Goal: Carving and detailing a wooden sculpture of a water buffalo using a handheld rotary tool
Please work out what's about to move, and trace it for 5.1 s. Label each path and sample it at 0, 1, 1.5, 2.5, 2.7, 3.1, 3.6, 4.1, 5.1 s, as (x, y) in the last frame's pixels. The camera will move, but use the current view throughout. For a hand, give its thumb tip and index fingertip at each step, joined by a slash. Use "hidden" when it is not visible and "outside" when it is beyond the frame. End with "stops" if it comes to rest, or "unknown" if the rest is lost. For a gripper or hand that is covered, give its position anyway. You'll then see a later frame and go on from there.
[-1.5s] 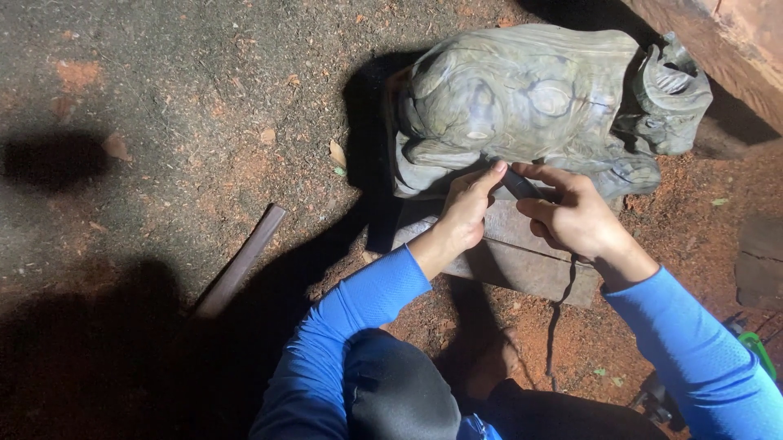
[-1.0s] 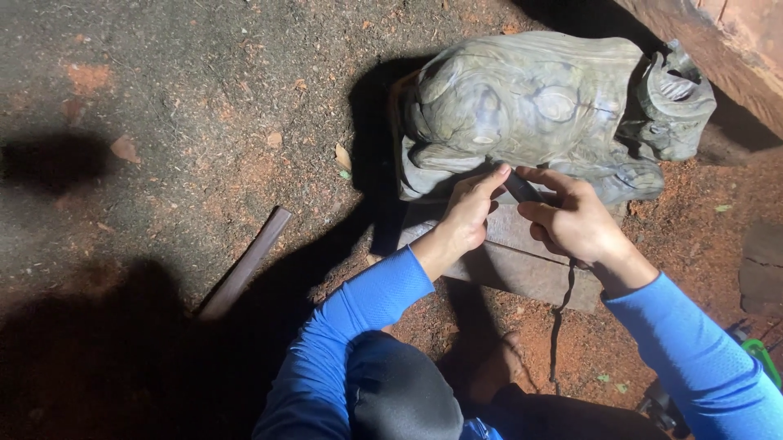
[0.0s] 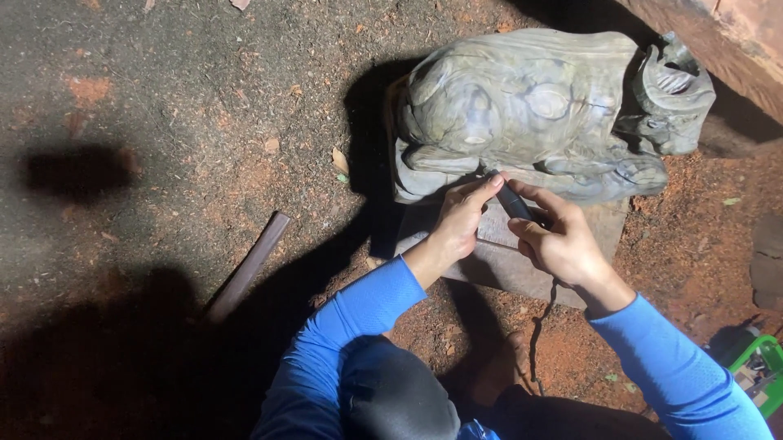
black corded rotary tool: (514, 204) (510, 208) (506, 211) (495, 212) (496, 213) (496, 212) (498, 213) stops
left hand: (508, 174)/(508, 172) (510, 174)/(505, 171) (510, 176)/(503, 173) (500, 182)/(495, 178) (499, 183)/(496, 179) (499, 185)/(496, 181) (501, 185)/(499, 183) (493, 178)/(489, 173) (496, 180)/(493, 174)
right hand: (517, 220)/(511, 184) (511, 222)/(512, 187) (506, 226)/(511, 187) (489, 232)/(499, 193) (489, 229)/(499, 190) (490, 234)/(498, 196) (495, 235)/(500, 198) (504, 220)/(497, 185) (508, 225)/(495, 188)

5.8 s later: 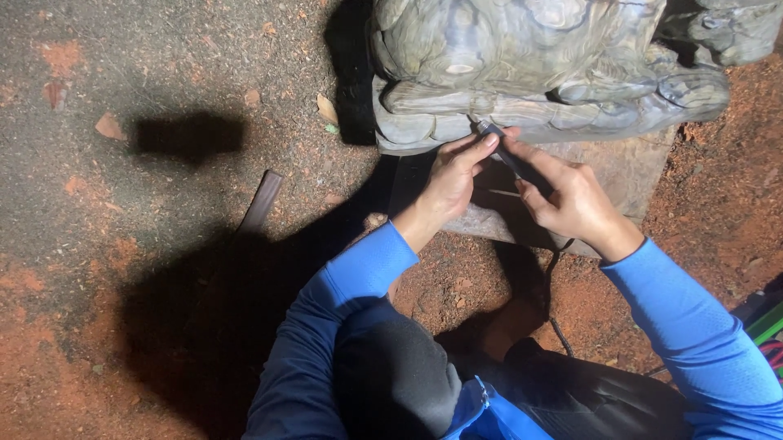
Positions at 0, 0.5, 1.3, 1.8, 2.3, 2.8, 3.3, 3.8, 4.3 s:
black corded rotary tool: (520, 165) (518, 164) (508, 171) (508, 170) stops
right hand: (527, 186)/(511, 146) (524, 184)/(510, 146) (503, 192)/(501, 148) (510, 193)/(502, 145) (508, 191)/(501, 141) (509, 191)/(499, 142) (511, 189)/(498, 142) (505, 191)/(492, 141) (502, 191)/(492, 144)

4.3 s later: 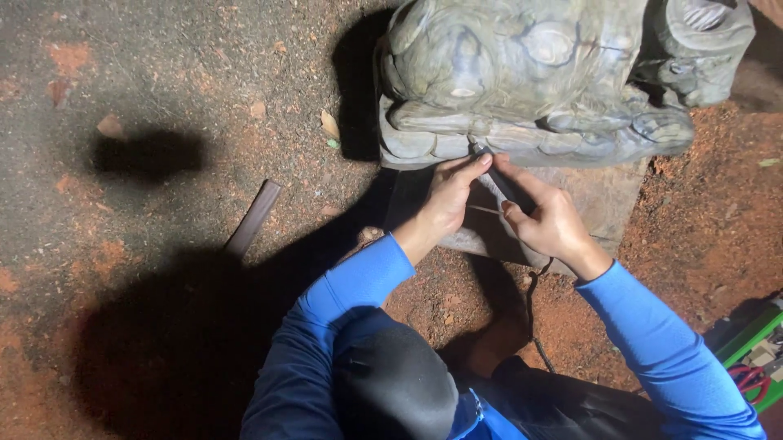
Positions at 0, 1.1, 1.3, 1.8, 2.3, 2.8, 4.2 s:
black corded rotary tool: (505, 185) (496, 179) (499, 180) (501, 180) (504, 180) (502, 178) (535, 180)
left hand: (502, 151)/(498, 147) (486, 148)/(489, 151) (491, 147)/(492, 149) (496, 148)/(498, 152) (495, 148)/(499, 154) (488, 148)/(495, 155) (514, 160)/(512, 158)
right hand: (504, 208)/(495, 164) (501, 201)/(485, 158) (504, 198)/(488, 158) (507, 200)/(493, 161) (508, 200)/(493, 160) (508, 198)/(493, 159) (543, 200)/(522, 163)

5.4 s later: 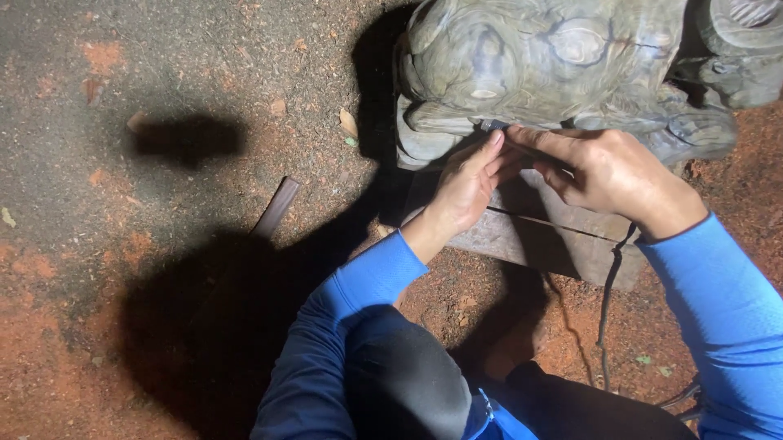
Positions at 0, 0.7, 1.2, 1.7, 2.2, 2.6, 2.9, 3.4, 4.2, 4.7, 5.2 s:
black corded rotary tool: (536, 149) (649, 179) (686, 183) (540, 156) (520, 140) (558, 127) (570, 121) (565, 116) (570, 110) (575, 112) (582, 110)
left hand: (497, 139)/(515, 139) (643, 146)/(656, 137) (647, 154)/(669, 149) (501, 138)/(521, 122) (482, 125)/(505, 108) (513, 115)/(537, 101) (525, 108)/(549, 96) (516, 112)/(533, 109) (521, 104)/(530, 106) (522, 108)/(533, 108) (532, 110)/(544, 108)
right hand: (550, 171)/(516, 133) (646, 226)/(661, 154) (701, 219)/(685, 155) (557, 182)/(544, 157) (541, 156)/(524, 138) (579, 143)/(551, 109) (590, 138)/(559, 102) (595, 133)/(566, 108) (596, 127)/(562, 95) (600, 130)/(562, 96) (612, 130)/(577, 94)

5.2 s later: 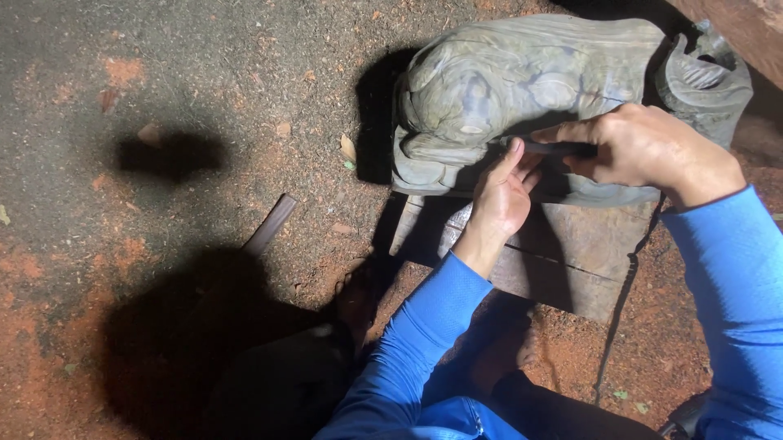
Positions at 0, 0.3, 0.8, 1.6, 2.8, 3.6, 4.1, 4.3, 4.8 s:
black corded rotary tool: (559, 149) (569, 182) (528, 201) (529, 202) (535, 198) (532, 195) (520, 206) stops
left hand: (515, 147)/(525, 145) (531, 169)/(544, 161) (511, 174)/(518, 167) (510, 176)/(522, 172) (516, 174)/(521, 166) (511, 169)/(518, 162) (500, 179)/(511, 172) stops
right hand: (585, 167)/(555, 135) (586, 201)/(561, 163) (528, 219)/(515, 184) (533, 222)/(518, 187) (533, 215)/(518, 180) (530, 213)/(518, 175) (523, 226)/(508, 186) stops

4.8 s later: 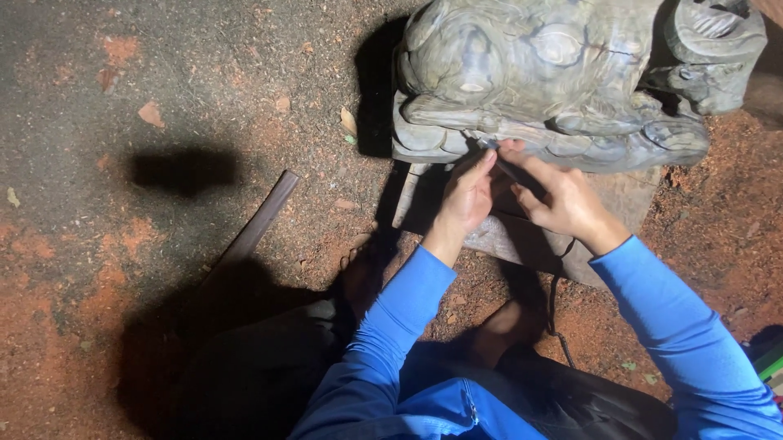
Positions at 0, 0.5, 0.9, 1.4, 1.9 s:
black corded rotary tool: (515, 172) (511, 174) (506, 174) (520, 176) (532, 164)
right hand: (520, 193)/(505, 153) (509, 190)/(497, 154) (506, 193)/(499, 154) (523, 196)/(516, 171) (539, 179)/(524, 147)

